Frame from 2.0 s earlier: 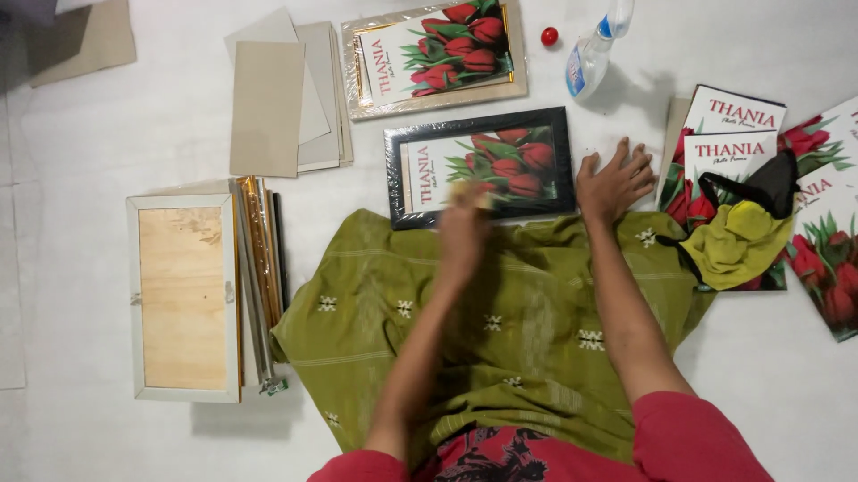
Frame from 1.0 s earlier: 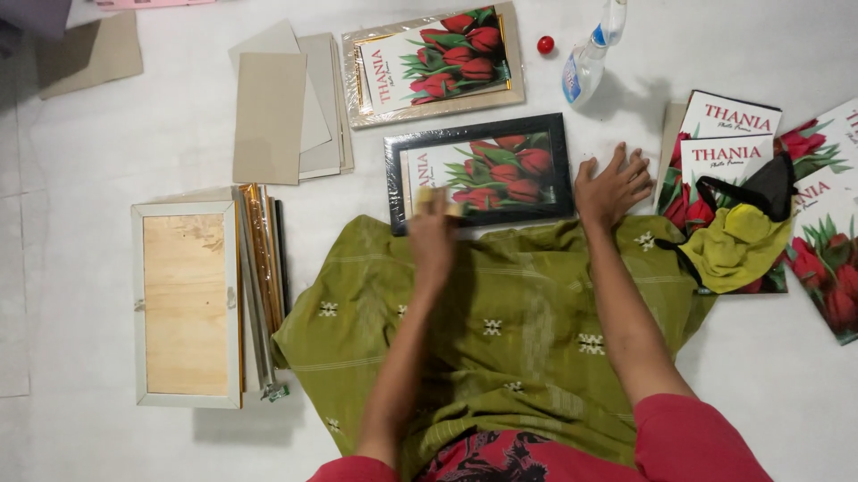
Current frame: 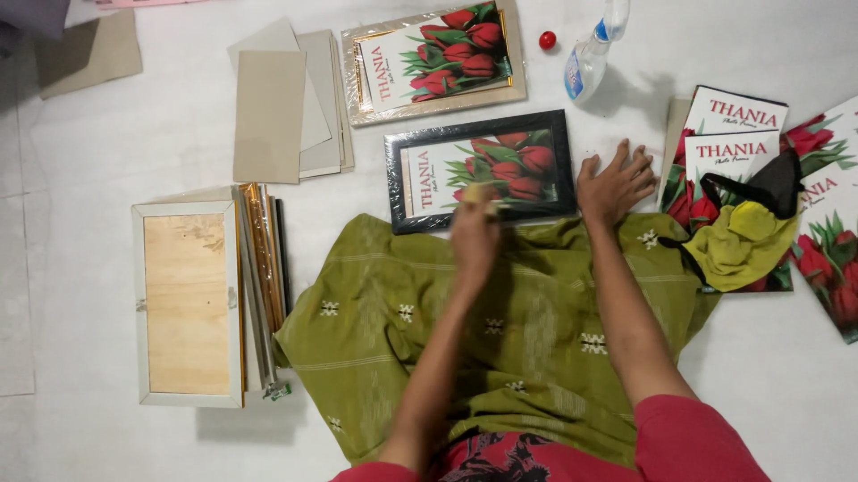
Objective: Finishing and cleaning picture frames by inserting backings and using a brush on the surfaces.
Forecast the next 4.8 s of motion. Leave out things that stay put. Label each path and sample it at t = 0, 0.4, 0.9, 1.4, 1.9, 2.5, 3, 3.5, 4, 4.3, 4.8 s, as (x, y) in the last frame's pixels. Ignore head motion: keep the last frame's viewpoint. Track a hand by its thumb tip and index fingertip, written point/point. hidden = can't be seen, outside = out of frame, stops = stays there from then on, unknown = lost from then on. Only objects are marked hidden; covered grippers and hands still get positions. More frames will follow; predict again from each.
wooden-handled paintbrush: (483, 197) (516, 191) (418, 155) (571, 183) (401, 203) (507, 196) (505, 190) (540, 106) (450, 138) (432, 122) (526, 153)
left hand: (489, 223)/(490, 193) (525, 217)/(531, 173) (422, 167)/(423, 135) (576, 203)/(579, 171) (404, 221)/(400, 186) (520, 198)/(513, 184) (496, 226)/(516, 193) (543, 115)/(565, 99) (453, 149)/(460, 113) (442, 142)/(433, 97) (527, 173)/(531, 165)

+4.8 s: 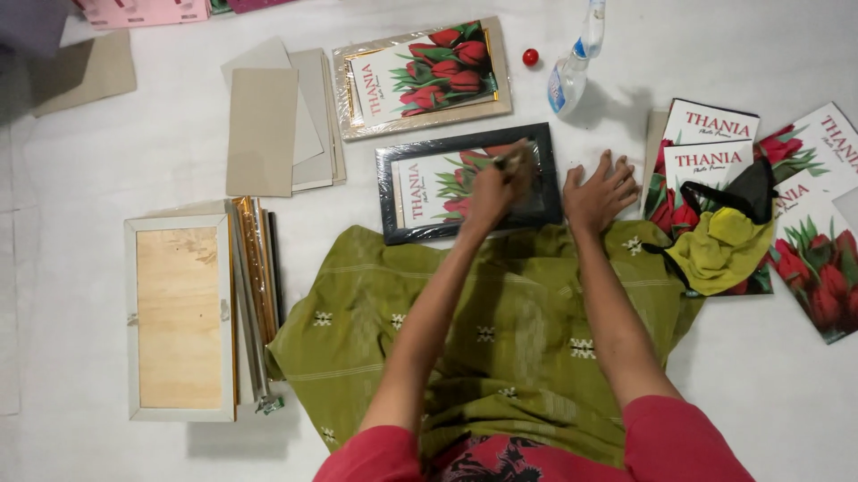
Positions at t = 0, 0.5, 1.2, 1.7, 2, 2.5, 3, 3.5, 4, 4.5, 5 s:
wooden-handled paintbrush: (511, 163) (414, 207) (475, 223) (376, 157) (480, 128) (476, 194) (431, 193) (480, 213) (395, 157) (538, 181) (503, 217)
left hand: (512, 182)/(517, 174) (415, 223)/(422, 194) (486, 235)/(482, 234) (378, 172)/(381, 156) (477, 141)/(481, 109) (482, 211)/(477, 209) (445, 216)/(438, 175) (500, 219)/(492, 211) (405, 169)/(398, 139) (546, 186)/(532, 180) (463, 204)/(455, 197)
right hand: (580, 168)/(608, 153) (576, 165)/(603, 150) (581, 167)/(607, 152) (578, 165)/(604, 150) (579, 168)/(609, 153) (578, 167)/(604, 150) (577, 166)/(605, 150) (578, 167)/(605, 151) (578, 168)/(604, 152) (578, 158)/(568, 162) (551, 206)/(558, 202)

